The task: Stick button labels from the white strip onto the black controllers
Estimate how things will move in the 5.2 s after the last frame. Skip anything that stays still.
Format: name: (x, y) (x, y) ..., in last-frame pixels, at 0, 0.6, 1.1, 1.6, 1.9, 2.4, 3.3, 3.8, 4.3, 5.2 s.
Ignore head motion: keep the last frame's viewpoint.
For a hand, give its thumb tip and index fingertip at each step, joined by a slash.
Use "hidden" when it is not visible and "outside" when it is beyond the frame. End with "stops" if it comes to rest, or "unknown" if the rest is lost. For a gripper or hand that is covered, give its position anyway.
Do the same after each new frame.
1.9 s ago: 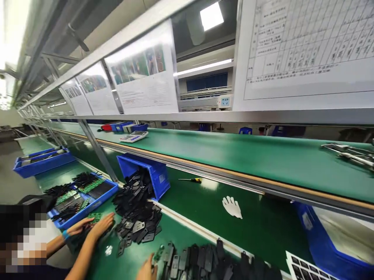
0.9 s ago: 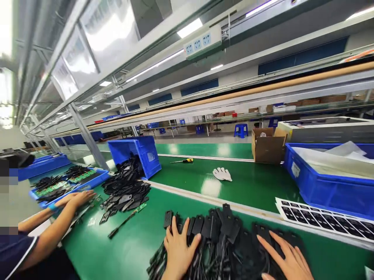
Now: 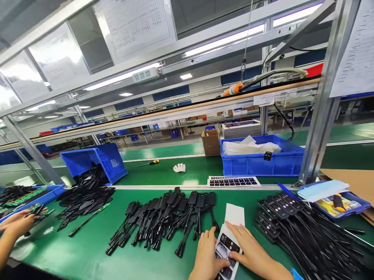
white label backing strip: (231, 237) (228, 226) (230, 219) stops
black button label: (229, 243) (233, 229) (234, 207) (233, 223) stops
black controller with cable: (200, 201) (200, 201) (207, 202) (230, 225) (234, 231) (235, 231) (235, 231) (235, 229) (235, 229) (237, 233)
left hand: (224, 265)/(216, 229) (222, 250)/(222, 233) (209, 206)/(207, 199) (235, 230)/(233, 221) (238, 238)/(236, 225) (237, 233)/(235, 224) (236, 233)/(234, 222) (236, 231)/(234, 221) (237, 234)/(237, 220) (237, 233)/(235, 223)
right hand: (233, 253)/(224, 224) (237, 221)/(236, 224) (241, 204)/(240, 205) (233, 209)/(234, 214) (231, 211)/(233, 216) (230, 212)/(233, 216) (231, 213)/(233, 217) (233, 209)/(235, 213) (233, 211)/(233, 215) (232, 212)/(234, 215)

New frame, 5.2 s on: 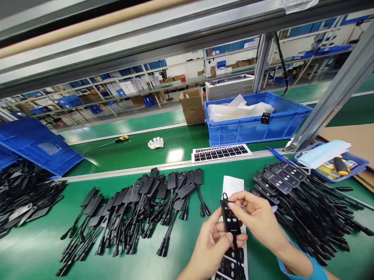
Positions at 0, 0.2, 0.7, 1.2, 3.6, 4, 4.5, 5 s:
white label backing strip: (234, 233) (234, 233) (234, 233) (234, 233) hidden (225, 223) stops
black button label: (231, 219) (232, 219) (229, 218) (220, 213) hidden hidden hidden hidden
black controller with cable: (231, 219) (231, 219) (229, 218) (220, 213) hidden hidden hidden hidden
black button label: (233, 254) (233, 254) (233, 254) hidden (227, 211) (230, 211) (241, 210) (241, 216)
black controller with cable: hidden hidden hidden hidden hidden (170, 185) (209, 197) (237, 215)
left hand: (237, 232)/(228, 207) (237, 234)/(229, 209) (219, 212)/(232, 210) (213, 208)/(220, 202) unknown
right hand: (228, 203)/(229, 204) (228, 203)/(230, 205) (225, 207)/(219, 194) (221, 216)/(214, 193) (232, 210)/(235, 215) (238, 204)/(238, 206) (248, 196)/(247, 198) (239, 199)/(243, 201)

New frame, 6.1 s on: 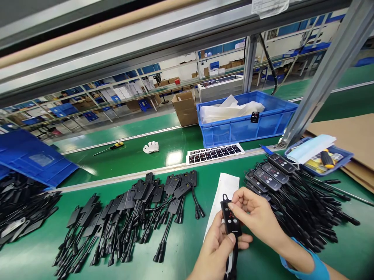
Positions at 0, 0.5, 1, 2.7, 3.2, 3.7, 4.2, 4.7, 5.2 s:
white label backing strip: (221, 222) (221, 222) (221, 222) (217, 229) stops
black button label: (232, 219) (231, 219) (221, 212) hidden hidden hidden hidden hidden hidden
black controller with cable: (231, 219) (231, 219) (221, 212) hidden hidden hidden hidden hidden hidden
black button label: (218, 260) (218, 260) (218, 260) (217, 215) (227, 203) (231, 208) (227, 214) (229, 216) (230, 216)
black controller with cable: hidden hidden hidden hidden (183, 183) (180, 190) (225, 214) (228, 216) (229, 216)
left hand: (236, 232)/(232, 208) (229, 224)/(232, 209) (215, 213)/(217, 200) (205, 261)/(199, 250) (181, 190)/(180, 177) (193, 193)/(184, 186) (232, 230)/(225, 206) (234, 230)/(229, 209) (235, 229)/(229, 208)
right hand: (228, 204)/(234, 206) (227, 205)/(222, 195) (222, 213)/(212, 195) (220, 214)/(223, 218) (236, 195)/(236, 197) (235, 192)/(235, 196) (228, 198)/(231, 202) (228, 201)/(232, 205) (229, 202)/(232, 205)

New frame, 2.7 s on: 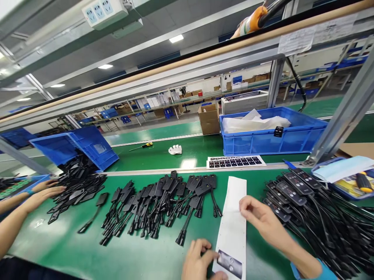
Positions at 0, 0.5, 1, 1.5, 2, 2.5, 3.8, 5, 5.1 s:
black button label: (236, 211) (246, 203) (250, 207) (245, 212) (247, 214) (248, 214) (238, 209) hidden hidden
black controller with cable: hidden (204, 182) (204, 186) (243, 213) (246, 215) (247, 215) (238, 210) hidden hidden
left hand: (220, 254)/(215, 244) (202, 188)/(202, 176) (215, 189)/(207, 183) (250, 226)/(244, 208) (251, 226)/(247, 210) (253, 225)/(247, 210) (235, 207)/(236, 205) (220, 230)/(235, 217) (220, 230)/(235, 217)
right hand: (239, 210)/(242, 215) (255, 196)/(255, 200) (254, 194)/(254, 199) (247, 199)/(250, 204) (247, 202)/(250, 207) (248, 202)/(250, 207) (239, 216)/(232, 195) (228, 277)/(217, 245) (229, 279)/(218, 248)

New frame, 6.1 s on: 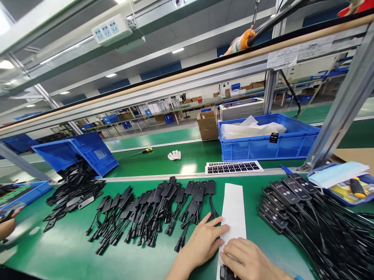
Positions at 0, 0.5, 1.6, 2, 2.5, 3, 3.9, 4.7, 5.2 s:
white label backing strip: (233, 231) (233, 232) (238, 228) (235, 234) (250, 231) stops
black button label: (229, 273) (225, 272) (229, 246) (237, 245) (246, 216) (241, 221) (243, 223) (234, 221) (231, 218)
black controller with cable: (198, 192) (198, 192) (198, 192) (198, 192) (212, 196) (240, 221) (241, 223) (234, 221) (231, 218)
left hand: (221, 241)/(233, 230) (221, 240)/(233, 227) (222, 239)/(218, 235) (214, 233)/(212, 225) (216, 206)/(214, 198) (247, 236)/(241, 221) (248, 233)/(240, 221) (231, 217)/(231, 222) (231, 218)/(229, 217)
right hand: (227, 260)/(221, 260) outside/(219, 264) (226, 248)/(218, 243) (236, 235)/(231, 239) (247, 208)/(243, 206) (242, 210)/(239, 209) (242, 212)/(239, 211) (229, 239)/(228, 206) (233, 225)/(229, 204)

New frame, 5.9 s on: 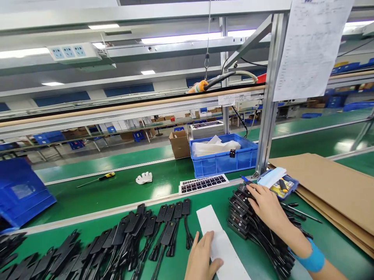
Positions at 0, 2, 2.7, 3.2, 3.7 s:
bunch of black controllers: hidden (238, 251) (234, 259) (234, 261) (235, 265)
left hand: (218, 261)/(217, 234) (229, 254)/(226, 236) outside/(232, 253) outside/(228, 232) outside/(234, 244)
right hand: (249, 197)/(243, 189) (256, 246)/(255, 244) (254, 235)/(250, 226) (263, 262)/(249, 258) (244, 243)/(233, 229)

